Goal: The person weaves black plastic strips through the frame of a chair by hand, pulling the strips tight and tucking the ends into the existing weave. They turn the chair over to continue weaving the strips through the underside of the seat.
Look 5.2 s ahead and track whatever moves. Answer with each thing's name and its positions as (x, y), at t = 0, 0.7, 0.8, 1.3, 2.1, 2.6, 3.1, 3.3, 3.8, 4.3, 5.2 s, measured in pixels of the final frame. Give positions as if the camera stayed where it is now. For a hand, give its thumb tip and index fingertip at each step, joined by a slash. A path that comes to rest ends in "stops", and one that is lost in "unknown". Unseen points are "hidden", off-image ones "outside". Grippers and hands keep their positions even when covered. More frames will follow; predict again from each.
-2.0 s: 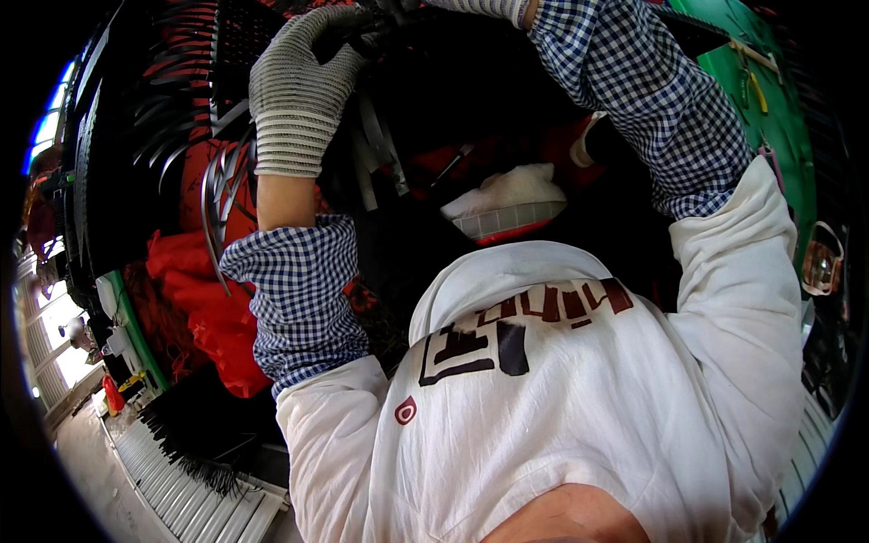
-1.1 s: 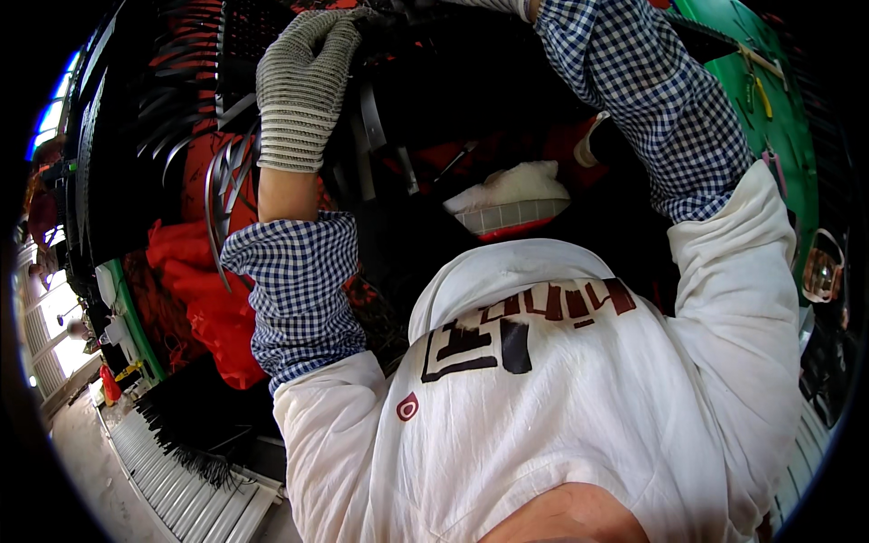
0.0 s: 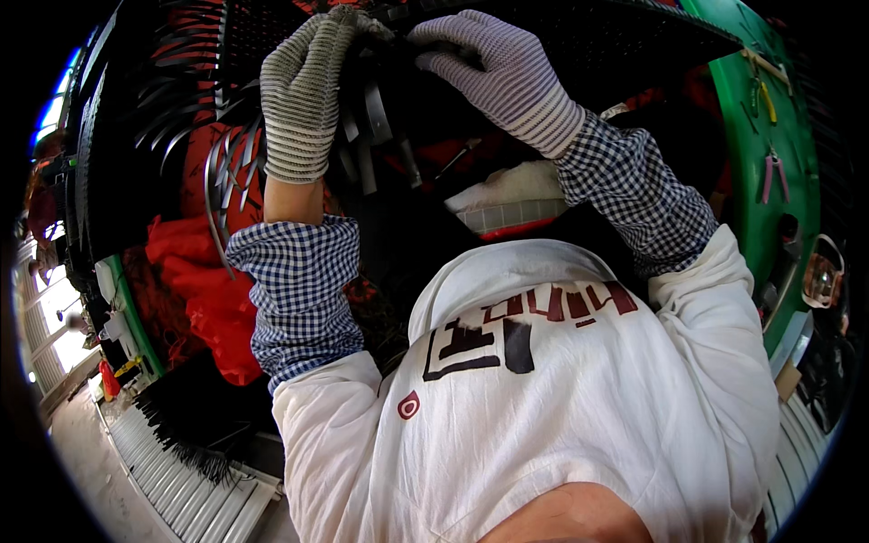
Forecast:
black plastic weaving strip: (391, 30) (399, 36) (388, 31) (396, 16) (389, 18) (383, 12) (376, 2) (366, 2) (361, 2) (372, 7) (358, 0)
left hand: (309, 34)/(327, 18) (365, 46)/(365, 27) (357, 44)/(358, 20) (381, 40)/(362, 17) (373, 46)/(368, 15) (393, 17)/(377, 11) (389, 12)/(372, 8) (388, 17)/(370, 1) (378, 21)/(360, 5) (367, 30)/(356, 3) (361, 17)/(339, 5)
right hand: (426, 62)/(415, 32) (442, 42)/(453, 30) (442, 41)/(454, 30) (446, 59)/(446, 37) (440, 65)/(443, 47) (440, 64)/(441, 44) (443, 59)/(443, 44) (447, 50)/(447, 38) (431, 53)/(435, 32) (401, 37)/(403, 14) outside

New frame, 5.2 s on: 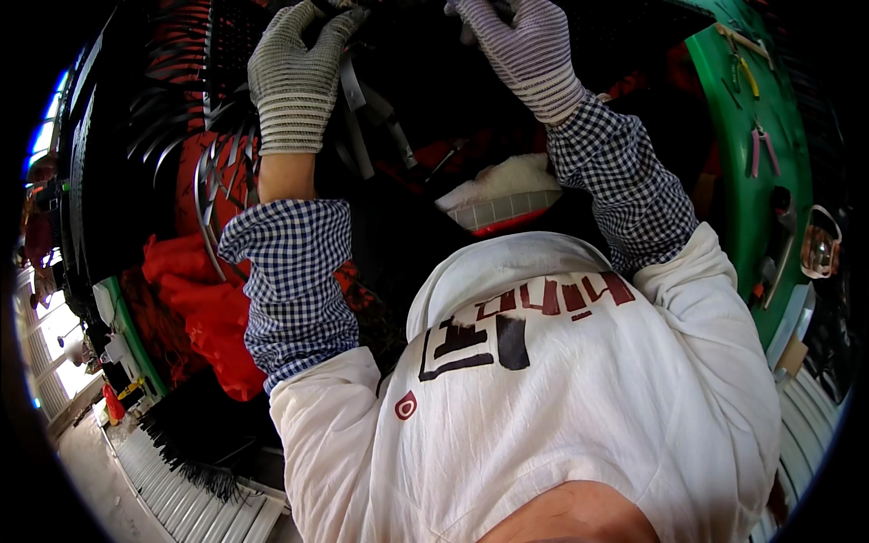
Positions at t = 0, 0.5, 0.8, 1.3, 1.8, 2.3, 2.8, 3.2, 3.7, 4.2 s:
black plastic weaving strip: (339, 8) (334, 9) (335, 8) (352, 4) (393, 0) (381, 45) (374, 44) (369, 47) (354, 45) (356, 43)
left hand: (343, 24)/(322, 14) (340, 26)/(333, 11) (338, 23)/(332, 7) (349, 10)/(334, 20) (347, 13)/(327, 30) (365, 50)/(365, 44) (358, 47)/(346, 34) (349, 55)/(339, 45) (348, 54)/(322, 41) (347, 59)/(331, 43)
right hand: outside (435, 3)/outside (408, 17)/outside (417, 5)/outside outside (398, 53)/(388, 32) (388, 60)/(387, 46) (382, 59)/(386, 53) (374, 49)/(372, 38) (376, 52)/(369, 45)

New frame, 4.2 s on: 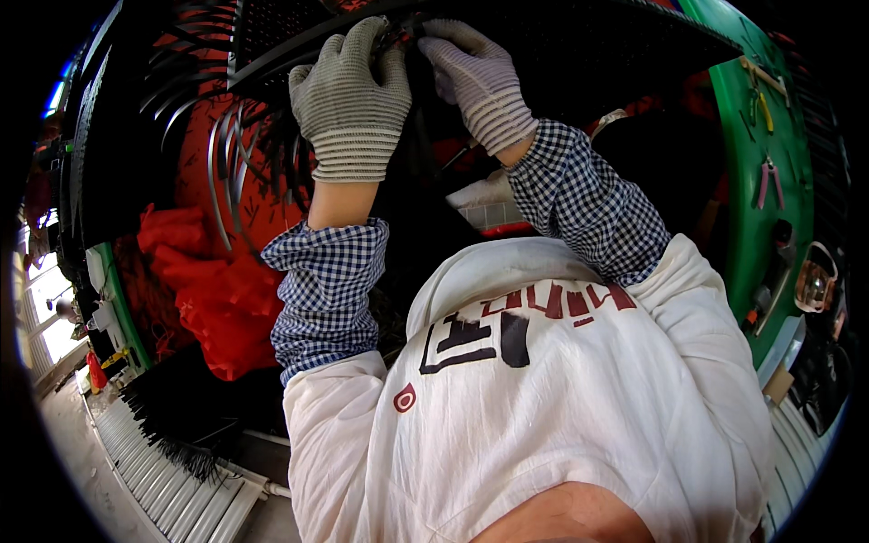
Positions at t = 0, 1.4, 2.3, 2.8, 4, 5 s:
black plastic weaving strip: (403, 31) (416, 8) outside (393, 28) (407, 31) (414, 30)
left hand: (393, 47)/(378, 28) (398, 6)/(392, 4) (397, 2)/outside (375, 39)/(367, 25) (380, 46)/(376, 33) (385, 37)/(379, 22)
right hand: (423, 45)/(415, 35) (425, 44)/(419, 26) outside (487, 35)/(485, 19) (473, 70)/(478, 27) (451, 53)/(445, 31)

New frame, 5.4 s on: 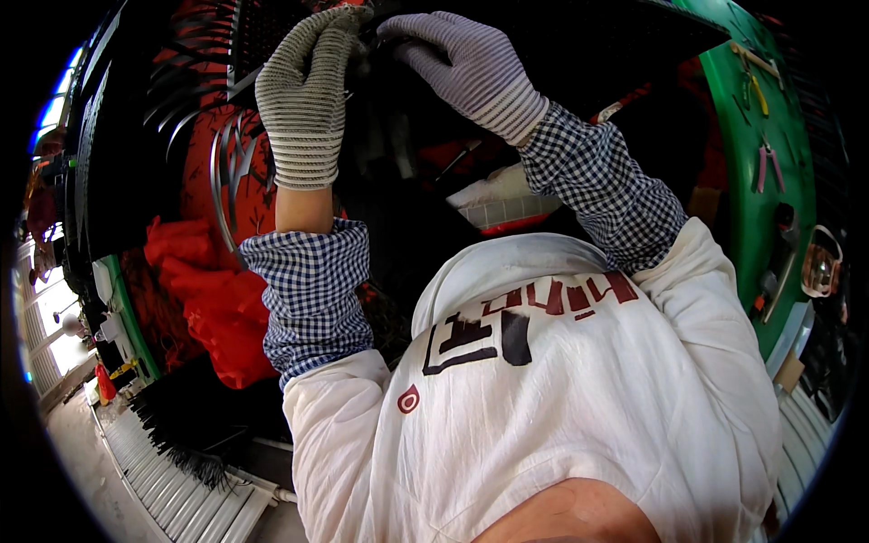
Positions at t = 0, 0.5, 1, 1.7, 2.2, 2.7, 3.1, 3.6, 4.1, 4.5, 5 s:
black plastic weaving strip: (373, 24) (376, 26) (383, 25) (385, 29) (361, 19) (360, 15) (384, 41) (350, 45) (364, 41) (369, 62) (380, 59)
left hand: (330, 35)/(333, 17) (353, 45)/(350, 25) (376, 39)/(363, 28) (372, 55)/(366, 33) (358, 35)/(342, 27) (347, 30)/(333, 24) (365, 57)/(355, 42) (348, 58)/(350, 45) (362, 54)/(345, 43) (360, 59)/(341, 41) (360, 56)/(334, 45)
right hand: (395, 52)/(389, 33) (408, 18)/(405, 4) outside outside outside outside (420, 40)/(410, 24) (395, 61)/(391, 41) (396, 77)/(402, 76) (379, 102)/(379, 82) (402, 68)/(408, 62)

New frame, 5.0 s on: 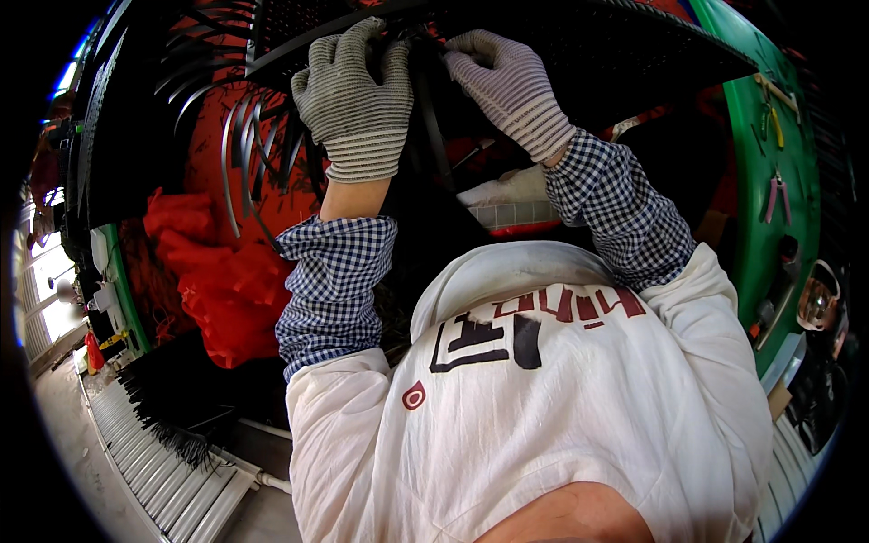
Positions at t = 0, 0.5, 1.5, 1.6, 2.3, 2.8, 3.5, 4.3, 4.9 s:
black plastic weaving strip: (421, 49) (422, 37) (445, 21) (446, 19) (436, 18) (393, 8) (399, 3) outside outside
left hand: (401, 44)/(375, 28) (405, 42)/(375, 26) (414, 24)/outside (417, 24)/outside (414, 16)/outside outside (371, 8)/outside (408, 13)/outside outside
right hand: (442, 62)/(447, 56) (447, 51)/(440, 37) (457, 52)/(456, 42) (458, 50)/(457, 41) (441, 38)/(444, 24) (481, 53)/(480, 35) (498, 51)/(495, 37) (472, 61)/(468, 46) (473, 63)/(470, 47)

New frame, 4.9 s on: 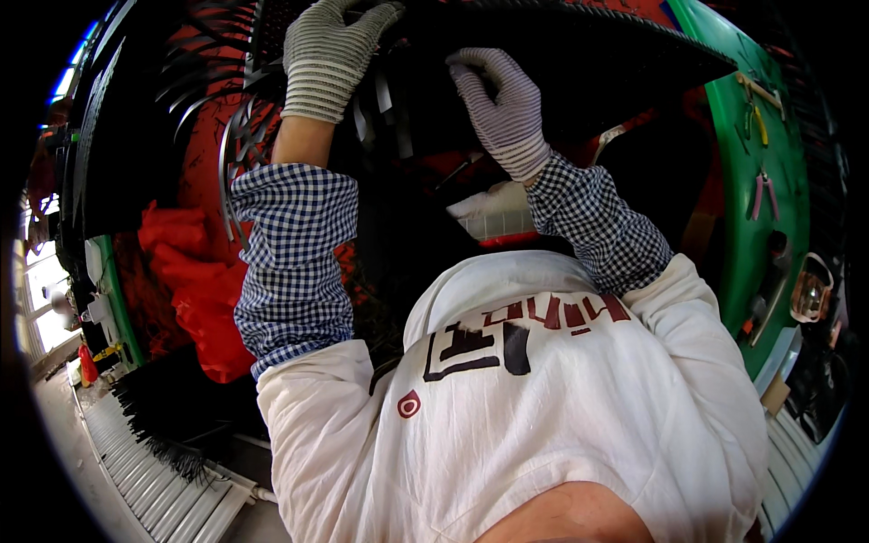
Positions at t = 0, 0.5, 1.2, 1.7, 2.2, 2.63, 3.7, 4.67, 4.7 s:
black plastic weaving strip: (401, 8) (407, 11) (401, 22) (403, 17) (404, 22) (396, 32) (399, 55) (397, 28) (396, 29)
left hand: (386, 10)/(373, 8) (391, 7)/(375, 10) (391, 9)/(380, 11) (393, 8)/(389, 9) (373, 29)/(368, 15) (395, 56)/(374, 33) (386, 69)/(355, 44) (365, 25)/(363, 8) (366, 26)/(365, 10)
right hand: (451, 75)/(448, 60) (437, 43)/(423, 33) (413, 71)/(407, 50) (416, 37)/(417, 25) (415, 10)/(416, 5) (415, 18)/(416, 10) (421, 72)/(420, 65) (409, 47)/(412, 36) (406, 47)/(411, 38)

